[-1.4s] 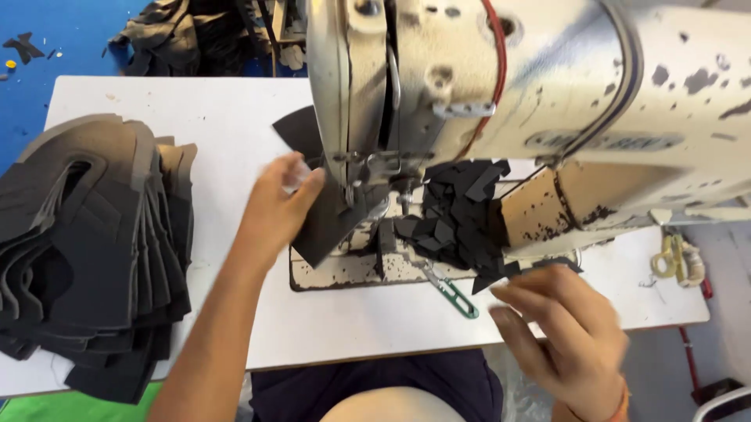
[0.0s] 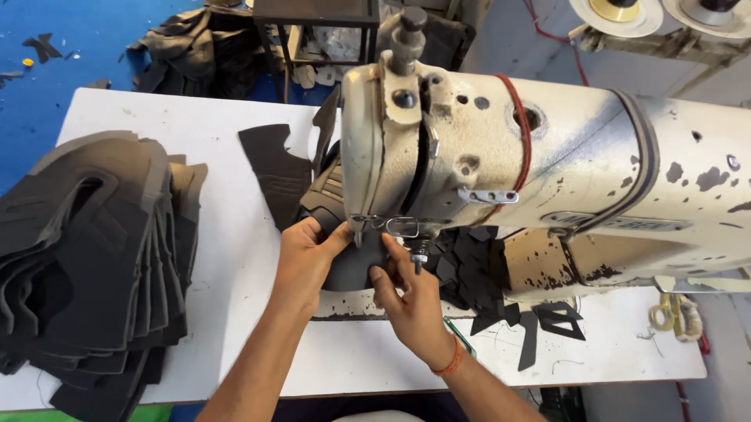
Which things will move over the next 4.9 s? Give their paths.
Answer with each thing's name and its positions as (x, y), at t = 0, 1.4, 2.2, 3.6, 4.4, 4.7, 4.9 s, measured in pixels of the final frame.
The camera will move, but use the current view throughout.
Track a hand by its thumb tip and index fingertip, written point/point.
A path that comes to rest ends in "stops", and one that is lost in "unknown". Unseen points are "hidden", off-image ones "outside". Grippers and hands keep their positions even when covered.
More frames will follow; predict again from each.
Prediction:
black shoe upper with grey edge: (346, 240) (369, 226) (342, 302) (341, 307) (323, 293) (292, 295) (295, 288)
black shoe upper with grey edge: (279, 166) (207, 111) hidden hidden hidden hidden hidden
green thread snips: (459, 335) (413, 315) hidden (425, 340) stops
left hand: (352, 218)/(348, 230) (248, 106)/(222, 88) (359, 258)/(347, 255) (351, 247)/(351, 241) (347, 225)/(339, 219) (348, 252)/(333, 233) (384, 312)/(368, 303)
right hand: (375, 272)/(382, 234) (420, 329)/(425, 310) (384, 278)/(380, 250) (379, 271)/(378, 248) (378, 269)/(372, 258) (377, 262)/(375, 252) (378, 261)/(375, 252)

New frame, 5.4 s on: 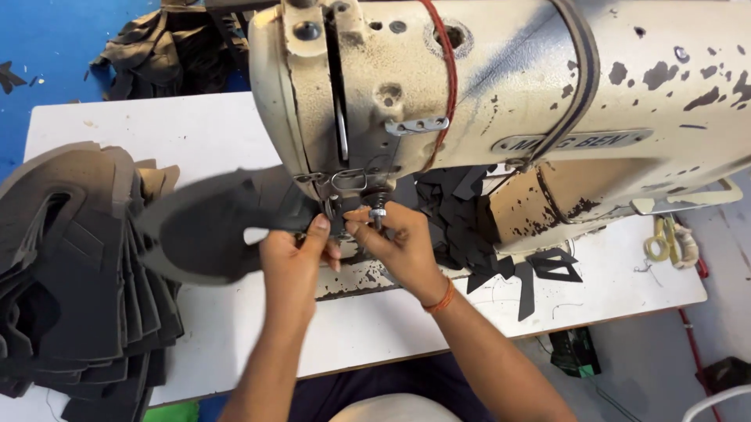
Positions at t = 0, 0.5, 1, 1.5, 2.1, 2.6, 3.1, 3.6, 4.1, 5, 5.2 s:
black shoe upper with grey edge: (241, 220) (254, 167) (239, 162) (225, 161) (230, 195) stops
black shoe upper with grey edge: (68, 246) (68, 246) (68, 246) (68, 246) (68, 246) (68, 246) (0, 242) (178, 270) (270, 315) (348, 327) (349, 319)
left hand: (323, 215)/(331, 224) (316, 195)/(325, 196) (316, 192)/(325, 183) (318, 192)/(328, 188) (251, 228)/(232, 208) (262, 247)/(259, 233) (54, 224)/(41, 225) (240, 402)/(224, 395) (289, 369)/(289, 354) (332, 370)/(322, 345) (331, 369)/(324, 346)
right hand: (352, 228)/(350, 216) (383, 244)/(368, 217) (382, 242)/(364, 215) (589, 236)/(638, 222) (406, 296)/(411, 269) (391, 315)/(387, 302) (389, 341)/(389, 332) outside/(308, 353) (433, 249)/(439, 250) (442, 178)/(443, 174) (445, 178)/(445, 173)

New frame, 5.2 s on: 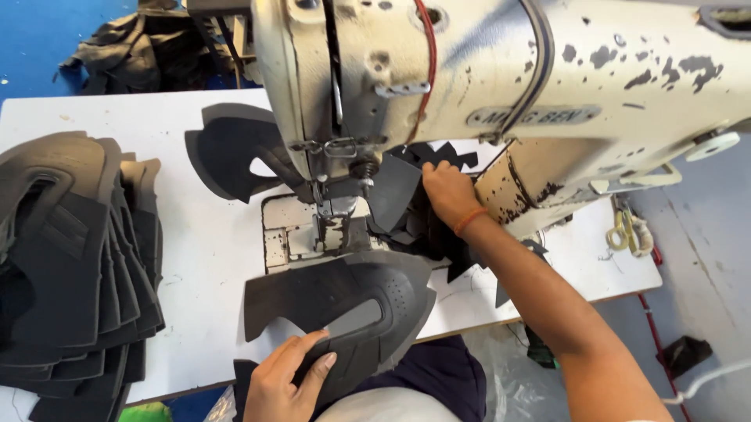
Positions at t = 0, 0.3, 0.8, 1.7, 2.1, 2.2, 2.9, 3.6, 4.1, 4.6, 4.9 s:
black shoe upper with grey edge: (346, 311) (345, 315) (392, 302) (384, 293) (378, 301) (379, 300) (380, 304) (397, 324) (407, 322) (339, 249) (331, 233)
small black fabric strip: hidden (461, 185) (377, 330) (378, 348) (379, 355) (381, 354) (380, 358) (378, 391) (388, 380) (331, 256) (330, 237)
left hand: (331, 356)/(323, 335) (335, 351)/(329, 339) (361, 333)/(367, 318) (371, 330)/(367, 309) (374, 344)/(367, 321) (372, 345)/(367, 324) (374, 342)/(372, 323) (374, 363)/(383, 356) (393, 349)/(390, 339) (322, 229)/(325, 227) (320, 208)/(323, 207)
right hand: (434, 178)/(434, 173) (467, 205)/(456, 190) (377, 346)/(384, 331) (388, 341)/(391, 313) (405, 335)/(408, 321) (403, 336)/(405, 319) (391, 338)/(397, 324) (427, 364)/(405, 332) (409, 353)/(411, 335) (353, 230)/(348, 215) (353, 218)/(341, 201)

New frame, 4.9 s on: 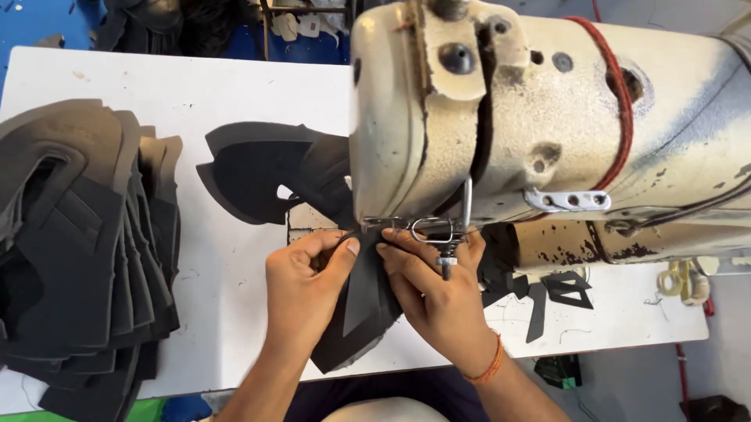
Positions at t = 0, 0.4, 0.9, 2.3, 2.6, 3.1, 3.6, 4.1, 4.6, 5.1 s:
black shoe upper with grey edge: (366, 293) (364, 299) (371, 304) (366, 293) (368, 298) (357, 297) (349, 297) (352, 294) (352, 286) (342, 269)
small black fabric strip: (363, 287) (361, 293) (360, 299) (354, 290) (356, 290) (355, 280) (356, 278) (358, 278) (354, 270) hidden
left hand: (353, 245)/(356, 241) (353, 246)/(355, 241) (361, 260)/(360, 254) (353, 257)/(353, 254) (356, 252)/(353, 250) (358, 253)/(359, 242) (354, 253)/(352, 242) (358, 259)/(356, 244) (356, 266)/(352, 246) (352, 230)/(352, 209)
right hand: (394, 270)/(383, 250) (391, 271)/(376, 243) (477, 281)/(475, 261) (452, 236)/(448, 226) (371, 306)/(387, 268) (373, 296)/(385, 260) (373, 297)/(381, 253) (372, 293)/(382, 250) (381, 277)/(387, 248) (377, 236)/(380, 241)

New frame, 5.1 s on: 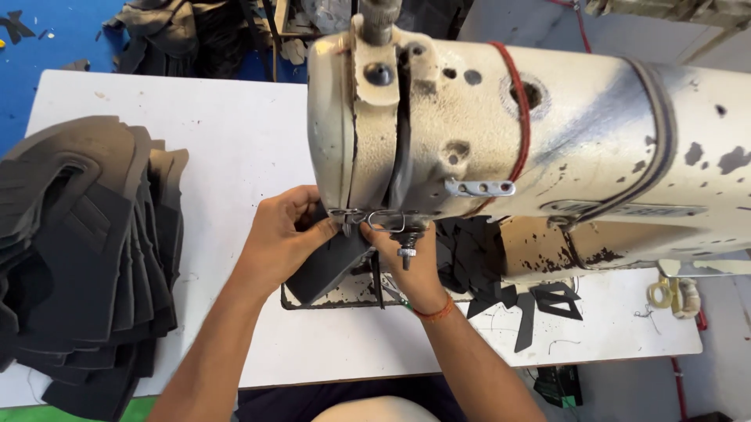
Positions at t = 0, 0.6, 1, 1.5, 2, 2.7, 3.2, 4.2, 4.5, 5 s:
black shoe upper with grey edge: (331, 258) (340, 272) (336, 257) (336, 247) (318, 303) (329, 308) (334, 297) (294, 270) (249, 269) (246, 265)
left hand: (339, 221)/(341, 202) (343, 251)/(331, 234) (335, 239)/(328, 230) (334, 219)/(325, 213) (339, 245)/(327, 242) (339, 237)/(339, 237) (338, 251)/(321, 237) (323, 211)/(314, 199) (325, 216)/(320, 193) (334, 250)/(344, 262)
right hand: (364, 228)/(367, 233) (383, 257)/(391, 246) (368, 294)/(369, 257) (363, 273)/(367, 237) (411, 241)/(403, 220) (373, 276)/(366, 248) (375, 286)/(374, 268) (363, 258)/(363, 249) (363, 256)/(362, 245) (362, 263)/(363, 246)

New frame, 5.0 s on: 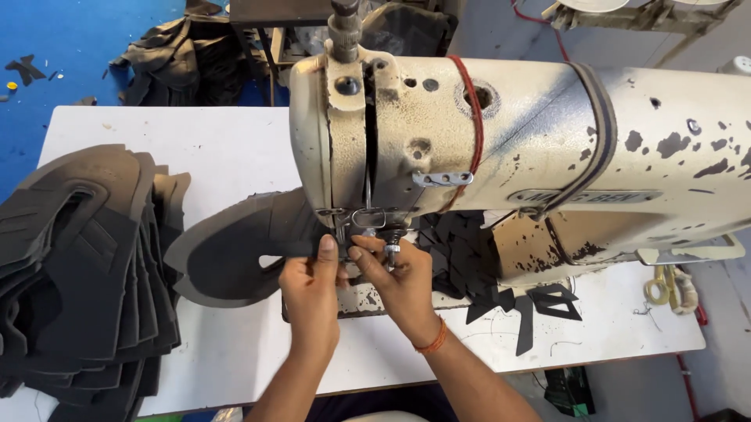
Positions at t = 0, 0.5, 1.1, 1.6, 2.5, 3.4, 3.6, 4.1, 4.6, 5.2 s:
black shoe upper with grey edge: (249, 249) (262, 190) (255, 173) (254, 178) (257, 158) (265, 198) stops
black shoe upper with grey edge: (76, 252) (76, 252) (76, 252) (76, 252) (76, 252) (14, 242) (56, 306) (306, 318) (359, 358) (393, 355)
small black fabric strip: hidden hidden hidden hidden hidden hidden hidden hidden (445, 273) (375, 396)
left hand: (330, 242)/(340, 255) (336, 222)/(344, 235) (324, 220)/(331, 207) (326, 221)/(333, 205) (256, 187)/(241, 164) (68, 210)/(65, 214) (97, 307)/(92, 299) (268, 368)/(255, 361) (320, 408)/(316, 397) (362, 402)/(369, 374)
right hand: (356, 254)/(357, 239) (361, 289)/(357, 259) (381, 263)/(358, 233) (600, 261)/(631, 263) (366, 364)/(368, 356) (365, 368)/(366, 360) (349, 401)/(346, 366) (386, 364)/(372, 336) (466, 273)/(459, 261) (384, 404)/(392, 386)

